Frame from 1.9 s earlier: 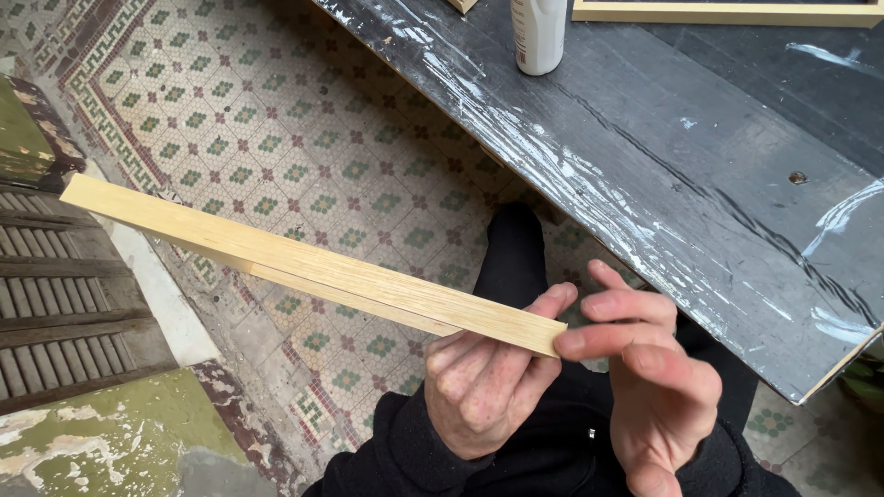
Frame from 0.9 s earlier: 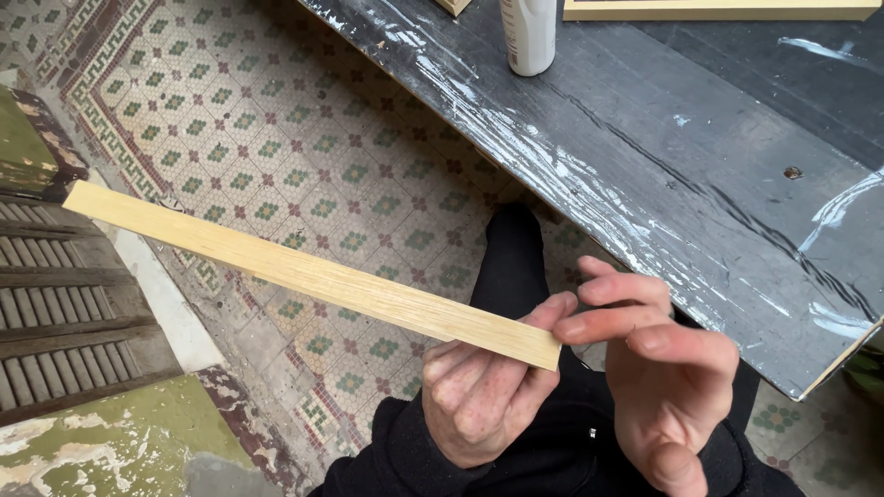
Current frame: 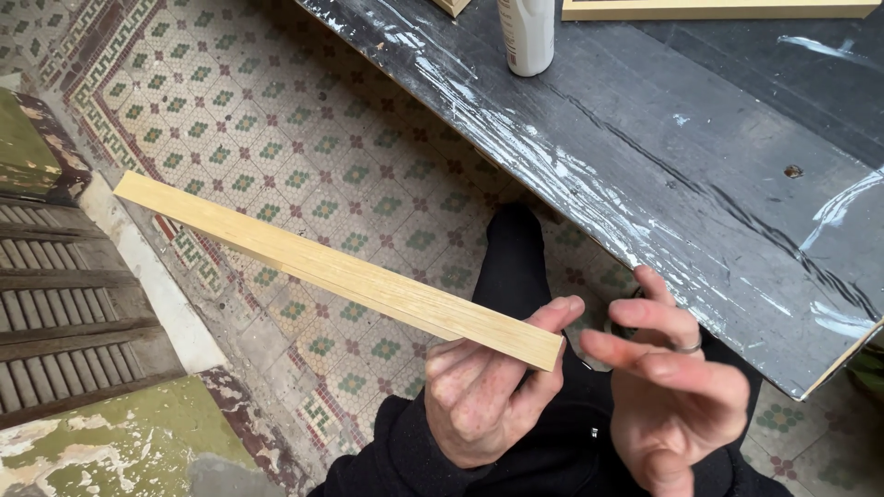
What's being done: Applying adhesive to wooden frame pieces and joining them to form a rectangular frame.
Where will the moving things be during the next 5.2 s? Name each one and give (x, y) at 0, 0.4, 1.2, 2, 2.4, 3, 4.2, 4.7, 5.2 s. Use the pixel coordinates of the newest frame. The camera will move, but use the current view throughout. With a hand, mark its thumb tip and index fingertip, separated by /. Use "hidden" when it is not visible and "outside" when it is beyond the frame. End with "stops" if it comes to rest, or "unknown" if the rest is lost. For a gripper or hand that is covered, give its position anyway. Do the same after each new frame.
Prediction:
larger light wooden rectangular frame: (338, 273) (343, 269) (310, 280) (279, 224) (314, 273) (356, 266) outside hidden hidden
light wooden rectangular frame: (718, 7) (718, 7) (718, 7) (718, 7) (718, 7) (718, 7) (718, 7) (718, 7) outside
left hand: (546, 332)/(556, 300) (551, 339)/(562, 300) (558, 336)/(557, 305) (336, 246)/(349, 205) (415, 269)/(429, 252) (505, 315)/(520, 305) (782, 332)/(800, 310) (712, 89)/(776, 40) outside
right hand: (665, 460)/(657, 361) (684, 490)/(652, 367) (604, 322)/(651, 249) (595, 332)/(597, 306) (593, 333)/(591, 304) (598, 337)/(594, 305) outside unknown

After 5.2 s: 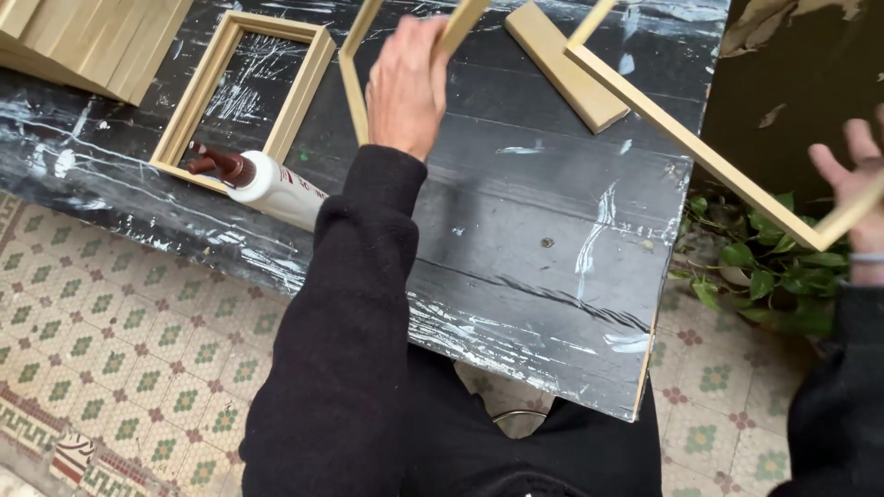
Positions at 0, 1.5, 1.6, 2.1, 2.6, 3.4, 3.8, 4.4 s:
light wooden rectangular frame: (407, 34) (473, 247) (472, 251) (481, 247) (483, 258) (478, 259) stops
left hand: (438, 55)/(440, 30) (449, 345)/(477, 319) (446, 345)/(476, 319) (497, 358)/(514, 335) (513, 371)/(532, 351) stops

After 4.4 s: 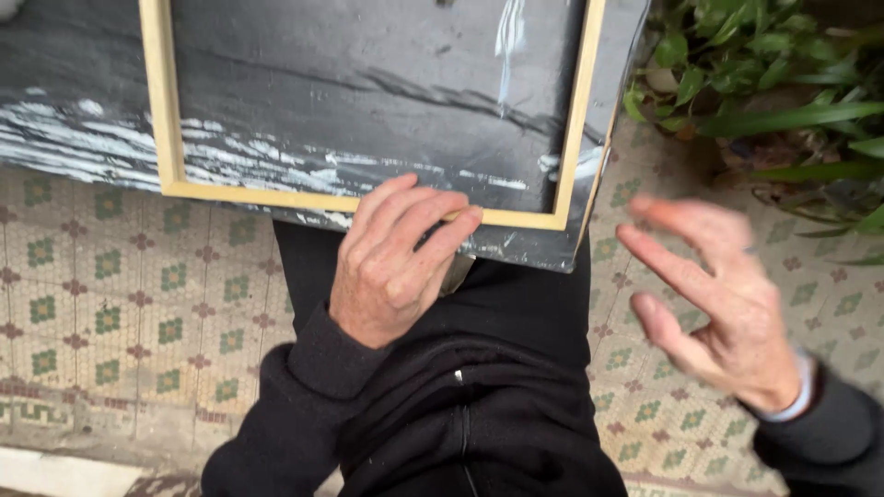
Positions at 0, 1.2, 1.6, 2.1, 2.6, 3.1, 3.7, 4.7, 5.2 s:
light wooden rectangular frame: (370, 72) (414, 93) stops
left hand: (453, 235)/(475, 208) outside outside/(69, 371) (117, 469)/(131, 334) (127, 467)/(173, 278) (429, 359)/(412, 284) (226, 444)/(305, 237) (295, 414)/(381, 263) (288, 421)/(350, 278)
right hand: (638, 291)/(618, 237) outside outside/(205, 461) outside/(227, 441) outside/(308, 407) (546, 283)/(400, 315) (492, 465)/(372, 366) (555, 345)/(484, 377) outside/(330, 409)

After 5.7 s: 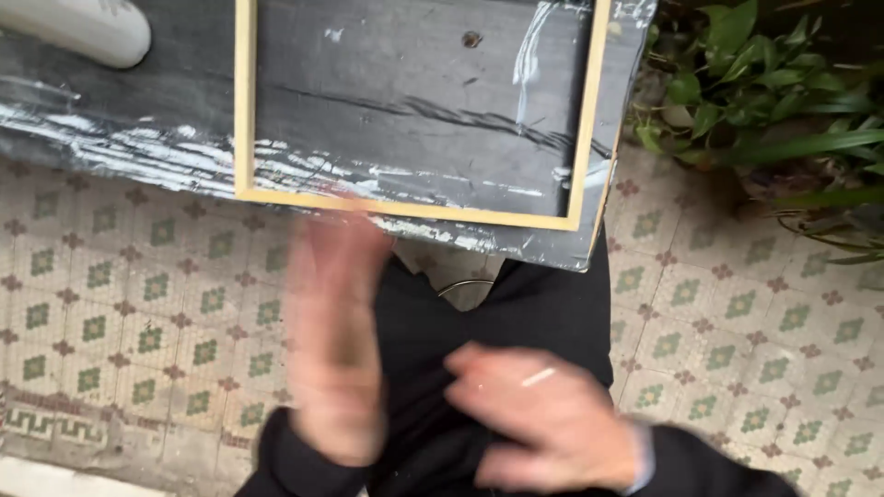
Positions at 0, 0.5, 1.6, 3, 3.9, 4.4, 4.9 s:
light wooden rectangular frame: (417, 94) (403, 103) (402, 96) (430, 142) (444, 96) (366, 92) (343, 128)
white glue bottle with brown nozzle: (76, 25) (76, 25) (76, 25) outside outside (803, 236) (701, 183)
left hand: (341, 358)/(307, 230) (507, 261)/(511, 225) (505, 258)/(510, 223) outside (599, 146)/(594, 115) (413, 260)/(425, 218) (432, 263)/(426, 225)
right hand: (505, 460)/(467, 389) (564, 291)/(581, 216) (591, 305)/(580, 231) (440, 468)/(405, 432) outside unknown

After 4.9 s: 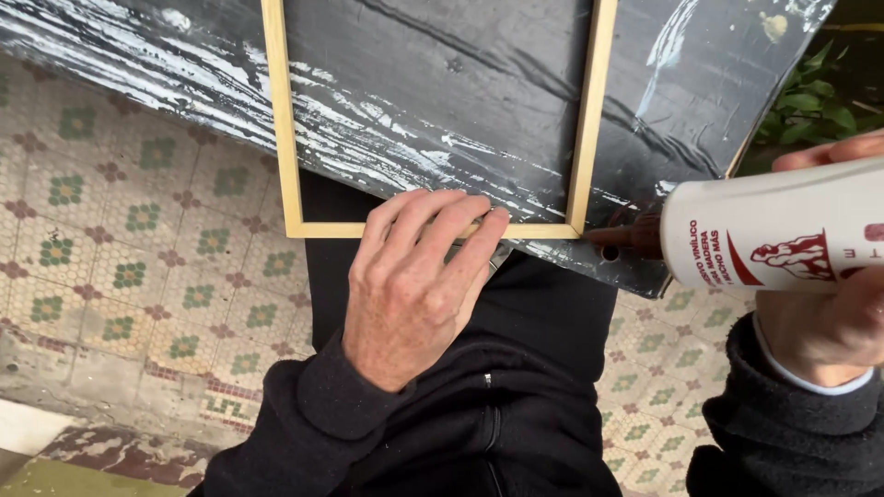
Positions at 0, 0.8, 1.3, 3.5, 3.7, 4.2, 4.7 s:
light wooden rectangular frame: (437, 62) (437, 64) (437, 61) (441, 7) (418, 22) (401, 41) outside
white glue bottle with brown nozzle: (780, 228) (766, 233) (759, 234) hidden hidden hidden outside
left hand: (484, 254)/(495, 211) (485, 242)/(500, 206) (487, 239)/(500, 206) outside (468, 227)/(490, 192) (471, 235)/(499, 201) outside
right hand: (883, 297)/(830, 190) (828, 265)/(838, 193) (794, 274)/(815, 187) (566, 284)/(551, 199) (556, 284)/(540, 198) (564, 287)/(540, 205) (671, 305)/(687, 230)

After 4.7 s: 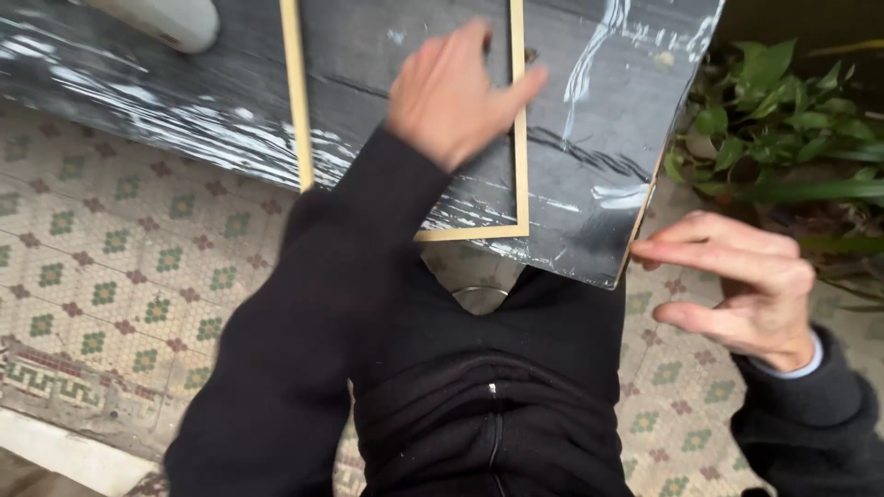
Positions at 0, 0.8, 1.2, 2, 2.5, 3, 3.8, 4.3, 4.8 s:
light wooden rectangular frame: (405, 76) (450, 114) (454, 130) (444, 133) (451, 130) (472, 101) (480, 110) (464, 129) (469, 130)
left hand: (531, 77)/(482, 39) (453, 238)/(481, 219) (505, 269)/(525, 239) (501, 256)/(522, 232) (502, 258)/(523, 233) (623, 182)/(602, 132) (493, 252)/(518, 218) stops
right hand: (650, 313)/(650, 245) (657, 308)/(628, 265) (611, 315)/(590, 273) (595, 307)/(573, 257) (611, 324)/(590, 291) (688, 332)/(635, 273) (614, 300)/(603, 246) (596, 284)/(574, 239) (610, 293)/(574, 235)

